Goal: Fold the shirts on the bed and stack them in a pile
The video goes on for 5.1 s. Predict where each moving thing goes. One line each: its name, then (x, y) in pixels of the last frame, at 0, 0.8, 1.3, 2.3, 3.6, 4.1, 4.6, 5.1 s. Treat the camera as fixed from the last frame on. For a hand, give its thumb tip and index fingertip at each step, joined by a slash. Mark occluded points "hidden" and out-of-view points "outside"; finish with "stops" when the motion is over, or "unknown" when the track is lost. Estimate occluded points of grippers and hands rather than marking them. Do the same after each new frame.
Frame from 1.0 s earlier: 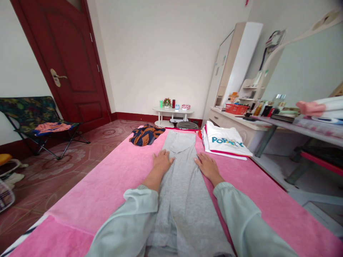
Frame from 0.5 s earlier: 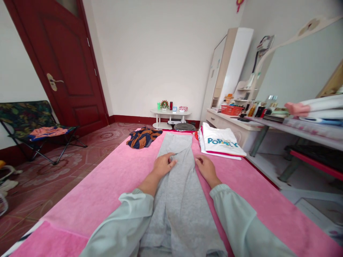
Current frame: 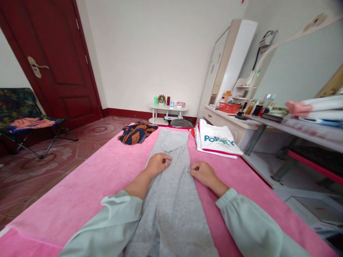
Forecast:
grey shirt: (171, 182) (173, 177) (174, 169) (175, 170) (170, 187) (167, 188) (166, 180) (174, 161)
left hand: (170, 163)/(172, 160) (170, 163)/(175, 159) (176, 153)/(181, 151) (179, 154)/(181, 149) (131, 213)/(143, 208) (131, 227)/(138, 232) (138, 191)/(141, 196) (163, 142)/(161, 136)
right hand: (193, 171)/(193, 174) (200, 170)/(199, 172) (193, 156)/(187, 156) (191, 146)/(192, 148) (208, 225)/(196, 201) (202, 226)/(187, 224) (201, 187)/(196, 197) (186, 145)/(188, 136)

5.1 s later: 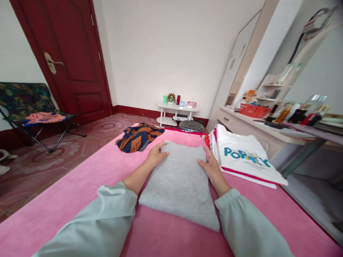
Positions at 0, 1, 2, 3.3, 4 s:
left hand: (168, 153)/(167, 144) (185, 165)/(185, 155) (184, 200)/(179, 181) (187, 225)/(207, 226) (157, 180)/(148, 172)
right hand: (199, 161)/(201, 147) (186, 162)/(188, 153) (206, 226)/(213, 224) (215, 194)/(212, 188) (199, 199)/(198, 181)

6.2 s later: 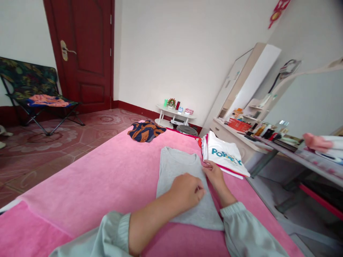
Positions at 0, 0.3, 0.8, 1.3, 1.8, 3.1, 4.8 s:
grey shirt: (182, 171) (180, 187) (186, 188) (185, 184) (184, 183) (180, 185) (179, 186)
left hand: (202, 195)/(202, 194) (164, 160)/(167, 157) (166, 154)/(164, 154) (166, 154)/(163, 154) (165, 150)/(161, 150) (161, 143)/(159, 149) (166, 145)/(167, 145)
right hand: (204, 168)/(204, 161) (193, 170)/(188, 167) (174, 188)/(167, 179) (175, 188)/(164, 181) (174, 187)/(169, 188) (190, 172)/(184, 170) (190, 171)/(184, 169)

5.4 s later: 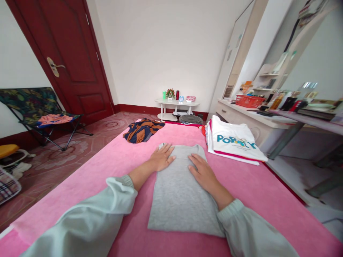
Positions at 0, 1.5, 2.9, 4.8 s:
grey shirt: (181, 186) (203, 197) (229, 134) (228, 137)
left hand: (175, 158)/(175, 148) (199, 191)/(214, 191) (169, 159)/(175, 158) (169, 160)/(176, 159)

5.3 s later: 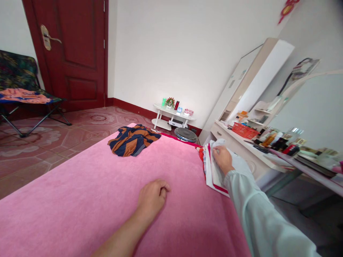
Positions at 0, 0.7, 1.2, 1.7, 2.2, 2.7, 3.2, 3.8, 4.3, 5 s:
grey shirt: (236, 166) (230, 160) (238, 173) stops
orange and navy striped shirt: (133, 140) (133, 140) (133, 140) (133, 140) (133, 140) (138, 138) (164, 191) (161, 188) (171, 187) (178, 187)
left hand: (162, 190)/(170, 190) (162, 191)/(170, 191) (162, 190)/(170, 190) (160, 194)/(170, 193) (145, 168)/(151, 158) (131, 150)/(129, 144) (185, 217)/(187, 202) (137, 166)/(139, 163) (142, 163)/(145, 161) (156, 190)/(160, 176)
right hand: (214, 151)/(213, 149) (204, 152)/(208, 147) (175, 177)/(180, 165) (167, 195)/(173, 180) (173, 197)/(170, 186) (173, 196)/(170, 186) (206, 182)/(192, 180) (157, 206)/(163, 183) (200, 180)/(197, 177) (221, 184)/(222, 180)

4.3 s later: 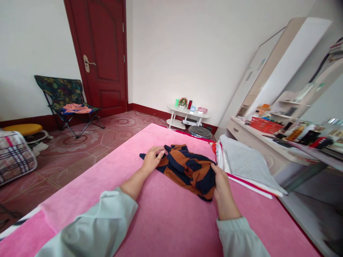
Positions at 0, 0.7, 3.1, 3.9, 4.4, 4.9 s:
orange and navy striped shirt: (186, 170) (192, 170) (179, 165) (176, 185) (182, 171) (178, 170)
left hand: (164, 151)/(165, 150) (175, 171)/(177, 161) (173, 193)/(181, 190) (168, 165)/(167, 158) (155, 144)/(154, 142) (153, 146)/(153, 138)
right hand: (209, 163)/(207, 162) (228, 168)/(230, 165) (202, 178)/(193, 163) (191, 181)/(194, 170) (230, 161)/(235, 163) (208, 164)/(211, 157)

